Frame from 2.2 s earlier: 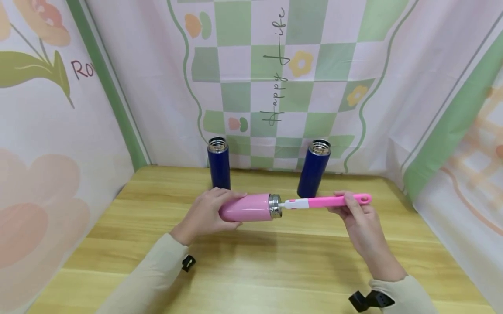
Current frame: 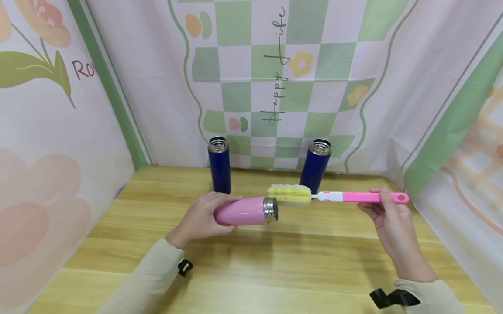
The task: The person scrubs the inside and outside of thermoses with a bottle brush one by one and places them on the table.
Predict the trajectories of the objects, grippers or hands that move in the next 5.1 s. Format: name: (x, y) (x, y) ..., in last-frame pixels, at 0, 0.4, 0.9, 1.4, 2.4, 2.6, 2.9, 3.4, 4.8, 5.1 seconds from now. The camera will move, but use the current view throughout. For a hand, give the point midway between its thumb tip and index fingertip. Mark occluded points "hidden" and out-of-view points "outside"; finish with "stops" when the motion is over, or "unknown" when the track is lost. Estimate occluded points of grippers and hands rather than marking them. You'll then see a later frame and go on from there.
bottle brush with pink handle and yellow sponge: (337, 196) (336, 205) (334, 209) (333, 202) (336, 191) (337, 191) (337, 192) (338, 197) (337, 198) (331, 193)
left hand: (249, 213) (248, 208) (249, 209) (250, 211) (252, 214) (253, 214) (253, 212) (252, 211) (253, 205) (251, 200)

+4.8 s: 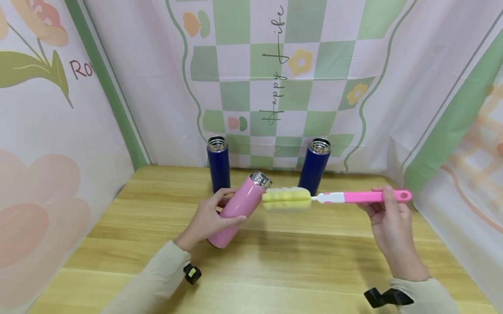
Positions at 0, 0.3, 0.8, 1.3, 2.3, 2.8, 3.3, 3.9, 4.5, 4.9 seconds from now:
pink thermos: (240, 209) (239, 208) (241, 206) (240, 199) (238, 200) (240, 207) (241, 208) (243, 204) (240, 195) (237, 193)
bottle brush with pink handle and yellow sponge: (336, 197) (330, 193) (324, 193) (317, 201) (316, 213) (321, 198) (328, 188) (327, 187) (318, 200) (318, 213)
left hand: (252, 205) (250, 199) (247, 196) (240, 186) (237, 185) (247, 195) (250, 200) (247, 195) (241, 190) (238, 187)
right hand: (389, 189) (385, 189) (375, 192) (368, 197) (363, 198) (371, 192) (378, 188) (376, 189) (368, 195) (366, 201)

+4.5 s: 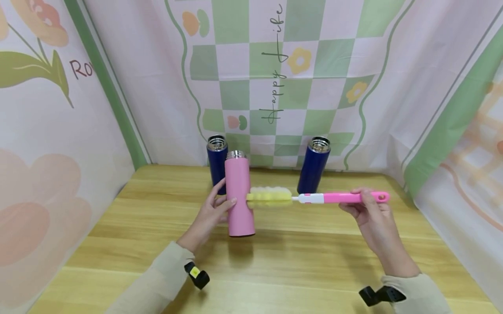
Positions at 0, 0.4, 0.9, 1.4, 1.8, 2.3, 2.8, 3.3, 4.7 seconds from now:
pink thermos: (240, 194) (237, 192) (238, 194) (239, 199) (239, 204) (241, 206) (241, 200) (241, 196) (236, 198)
bottle brush with pink handle and yellow sponge: (317, 198) (318, 211) (317, 213) (318, 204) (322, 190) (328, 184) (327, 183) (319, 190) (315, 205)
left hand: (240, 188) (237, 186) (238, 188) (244, 192) (247, 197) (250, 199) (245, 194) stops
right hand: (367, 193) (365, 199) (364, 197) (366, 193) (371, 188) (376, 186) (375, 186) (367, 190) (363, 192)

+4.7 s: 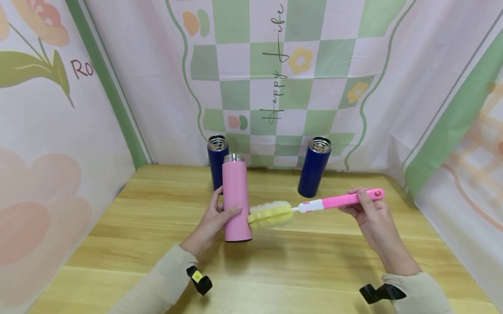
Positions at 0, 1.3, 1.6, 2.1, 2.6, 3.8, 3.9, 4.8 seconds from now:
pink thermos: (237, 198) (247, 206) (244, 204) (240, 200) (237, 193) stops
bottle brush with pink handle and yellow sponge: (316, 205) (329, 185) (324, 190) (320, 208) (315, 222) (289, 230) (289, 230) (304, 225)
right hand: (363, 193) (378, 185) (373, 188) (368, 197) (360, 202) (334, 209) (332, 209) (348, 206)

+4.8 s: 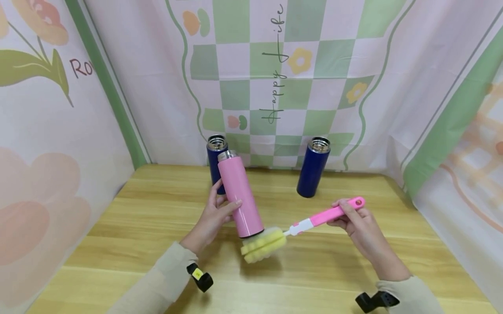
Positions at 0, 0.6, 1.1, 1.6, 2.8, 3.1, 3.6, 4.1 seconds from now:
pink thermos: (240, 194) (242, 195) (243, 195) (248, 192) (262, 169) stops
bottle brush with pink handle and yellow sponge: (303, 225) (290, 229) (297, 227) (307, 226) (313, 227) (314, 228) (315, 227) (323, 227)
left hand: (241, 189) (244, 190) (246, 190) (254, 191) (270, 170) (271, 169) (269, 172) (277, 176)
right hand: (347, 205) (331, 209) (335, 206) (345, 207) (353, 209) (355, 209) (355, 209) (364, 210)

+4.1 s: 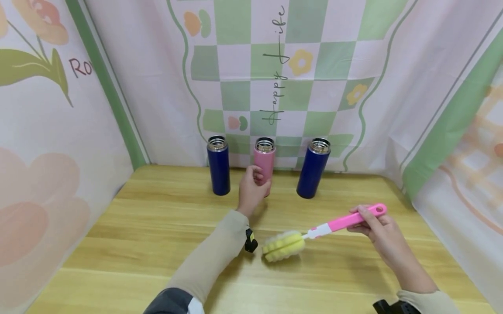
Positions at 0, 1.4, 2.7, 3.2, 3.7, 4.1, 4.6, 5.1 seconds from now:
bottle brush with pink handle and yellow sponge: (324, 229) (354, 239) (352, 239) (350, 237) (349, 237) (350, 231) (354, 221) (365, 209)
dark blue thermos: (314, 168) (314, 168) (314, 171) (307, 177) (286, 188) (270, 196) (259, 202) (253, 205)
left hand: (277, 177) (319, 168) (322, 172) (315, 177) (293, 187) (279, 196) (267, 204) (256, 210)
right hand: (365, 211) (395, 222) (394, 222) (391, 220) (392, 219) (395, 216) (405, 212) (426, 206)

